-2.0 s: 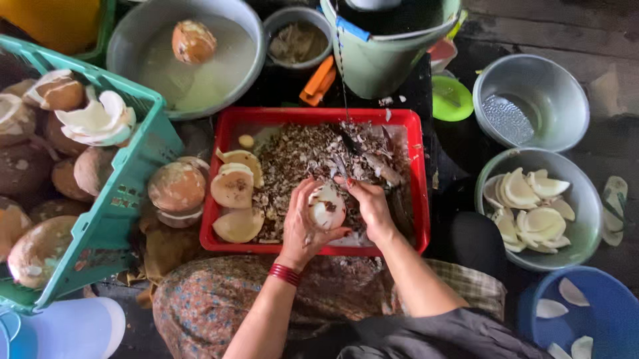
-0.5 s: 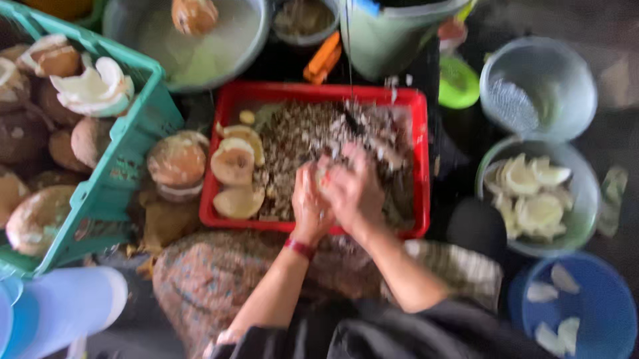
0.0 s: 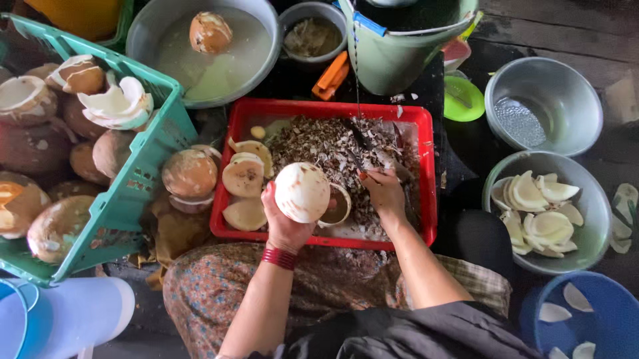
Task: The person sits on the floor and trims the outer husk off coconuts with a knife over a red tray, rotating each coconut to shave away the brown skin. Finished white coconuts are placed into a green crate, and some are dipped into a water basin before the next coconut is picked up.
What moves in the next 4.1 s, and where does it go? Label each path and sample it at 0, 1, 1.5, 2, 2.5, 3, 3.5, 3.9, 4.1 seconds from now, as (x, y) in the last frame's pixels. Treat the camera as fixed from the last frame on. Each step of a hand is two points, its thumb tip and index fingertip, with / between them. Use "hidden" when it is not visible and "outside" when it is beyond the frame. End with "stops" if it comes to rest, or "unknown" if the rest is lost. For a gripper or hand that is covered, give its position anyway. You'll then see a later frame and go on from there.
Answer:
peeled white coconut: (303, 191) (300, 168) (298, 169) (301, 168) (290, 170) (294, 168) (300, 177) (294, 171) (325, 184)
large knife: (367, 150) (326, 162) (319, 150) (326, 196) (319, 203) (312, 178) (304, 177) (348, 155) (348, 155)
left hand: (264, 183)/(302, 166) (276, 168)/(299, 154) (268, 167)/(297, 156) (265, 165)/(308, 159) (258, 174)/(279, 161) (262, 173)/(288, 151) (296, 186)/(285, 155) (283, 176)/(289, 156) (297, 171)/(314, 160)
right hand: (364, 172)/(364, 171) (362, 200)/(368, 161) (344, 208)/(341, 190) (330, 210)/(334, 196) (329, 223)/(331, 218) (336, 208)/(340, 220) (335, 204)/(344, 200) (340, 192)/(348, 157) (333, 215)/(323, 155)

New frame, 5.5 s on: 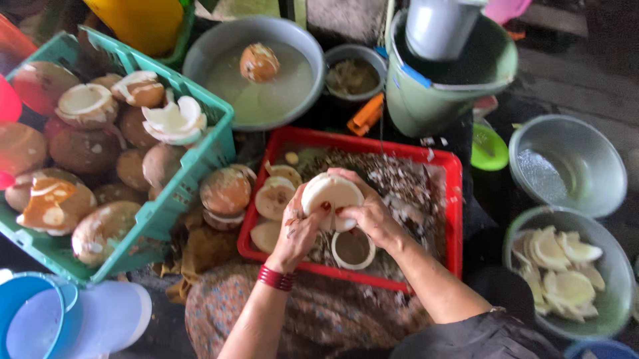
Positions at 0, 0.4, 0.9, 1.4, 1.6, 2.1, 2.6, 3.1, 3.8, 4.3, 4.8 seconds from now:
peeled white coconut: (330, 199) (331, 128) (287, 118) (283, 84) (327, 103) (434, 173) (592, 261) hidden hidden hidden hidden
stack of white coconut pieces: (175, 121) (175, 121) (175, 121) (175, 121) (175, 121) (175, 121) (175, 121) (175, 121) (175, 121) (190, 120) (300, 148)
left hand: (326, 208)/(325, 183) (289, 154)/(278, 148) (270, 131)/(268, 117) (257, 97)/(254, 89) (279, 120)/(265, 108) (367, 199)/(369, 166) outside outside (346, 259)/(343, 217) (195, 136)/(184, 109) (303, 188)/(299, 161)
right hand: (349, 208)/(340, 171) (328, 126)/(333, 110) (298, 113)/(293, 106) (305, 80)/(300, 67) (327, 99)/(328, 88) (445, 184)/(450, 166) (608, 246)/(587, 231) (412, 217)/(407, 205) (404, 242)/(395, 218) (396, 220)/(386, 212) (394, 194)/(366, 203)

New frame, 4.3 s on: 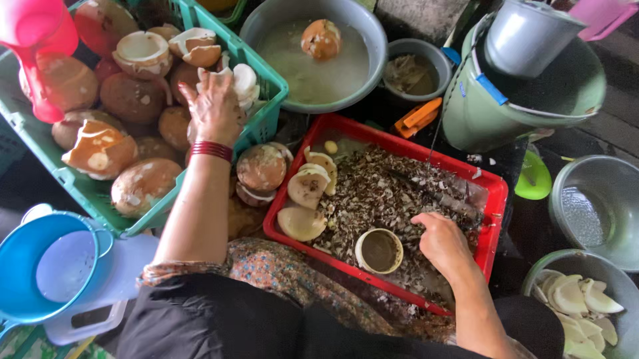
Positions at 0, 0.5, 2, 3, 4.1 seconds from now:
stack of white coconut pieces: (238, 88) (361, 145) (463, 277) outside hidden
left hand: (236, 104)/(231, 74) (341, 182)/(342, 153) (418, 247)/(437, 230) (344, 207)/(344, 178) (247, 157)/(221, 128)
right hand: (420, 230)/(412, 220) (430, 206)/(397, 208) (439, 266)/(442, 261) outside unknown

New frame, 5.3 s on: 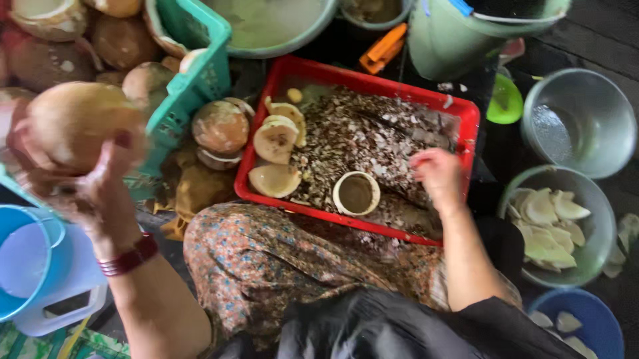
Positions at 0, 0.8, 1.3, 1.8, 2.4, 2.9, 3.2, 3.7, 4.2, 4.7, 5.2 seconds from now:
dark-handled peeler: hidden (368, 142) (371, 148) (331, 186) hidden hidden hidden (369, 153) (335, 176) (372, 139) (371, 141)
brown coconut with white patches: (84, 128) (355, 183) (358, 179) (356, 172) (355, 179) (357, 180) (356, 177) (357, 177) (360, 172) (361, 184) (362, 182)
left hand: (134, 147)/(56, 125) (359, 222)/(327, 157) (361, 211)/(339, 148) (361, 212)/(351, 149) (354, 210)/(360, 153) (349, 216)/(355, 150) (370, 204)/(350, 144) (362, 212)/(353, 149) (360, 207)/(359, 151) (352, 216)/(360, 155) (358, 211)/(361, 155)
right hand: (411, 165)/(405, 160) (382, 170)/(382, 156) (375, 169)/(365, 160) (359, 178)/(358, 166) (364, 178)/(365, 158) (367, 165)/(362, 156) (369, 175)/(368, 168) (370, 172)/(367, 161) (366, 181)/(366, 180) (372, 163)/(362, 158) (365, 166)/(359, 162)

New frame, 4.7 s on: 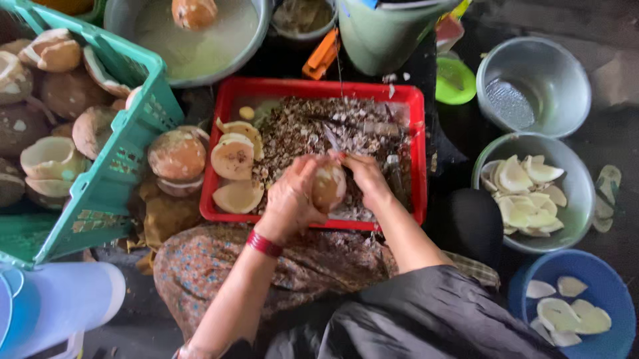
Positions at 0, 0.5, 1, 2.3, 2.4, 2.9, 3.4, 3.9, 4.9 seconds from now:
dark-handled peeler: (332, 142) (332, 143) hidden (330, 158) (331, 157) (333, 150) (336, 143) (303, 180) hidden
left hand: (327, 218)/(322, 158) (331, 213)/(323, 158) (334, 211)/(328, 157) (336, 204)/(321, 157) (339, 202)/(320, 155) (336, 202)/(310, 150) (336, 205)/(313, 153) (336, 192)/(316, 150) (336, 203)/(322, 153)
right hand: (337, 164)/(328, 161) (331, 168)/(326, 166) (335, 173)/(327, 163) (334, 170)/(331, 167) (331, 174)/(330, 162) (330, 173)/(328, 164) (336, 166)/(328, 157) (325, 180)/(323, 166) (333, 164)/(330, 163)

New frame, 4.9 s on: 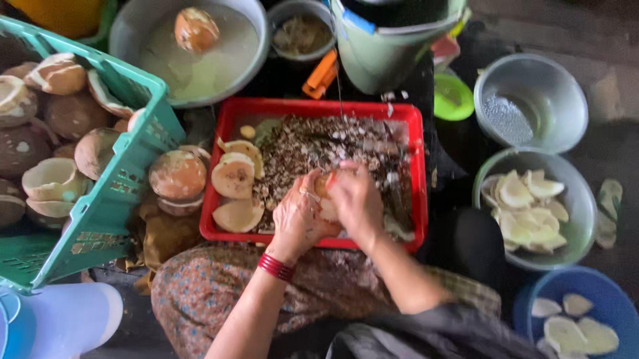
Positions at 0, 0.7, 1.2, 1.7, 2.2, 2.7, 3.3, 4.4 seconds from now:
dark-handled peeler: hidden (337, 163) (337, 164) (337, 166) (337, 167) (312, 196) (335, 160) (333, 171)
right hand: (333, 181)/(330, 179) (342, 177)/(336, 181) (334, 188)/(333, 190) (333, 192)/(331, 188) (339, 179)/(332, 175) (337, 194)/(336, 187) (340, 184)/(334, 184) (336, 182)/(331, 183)

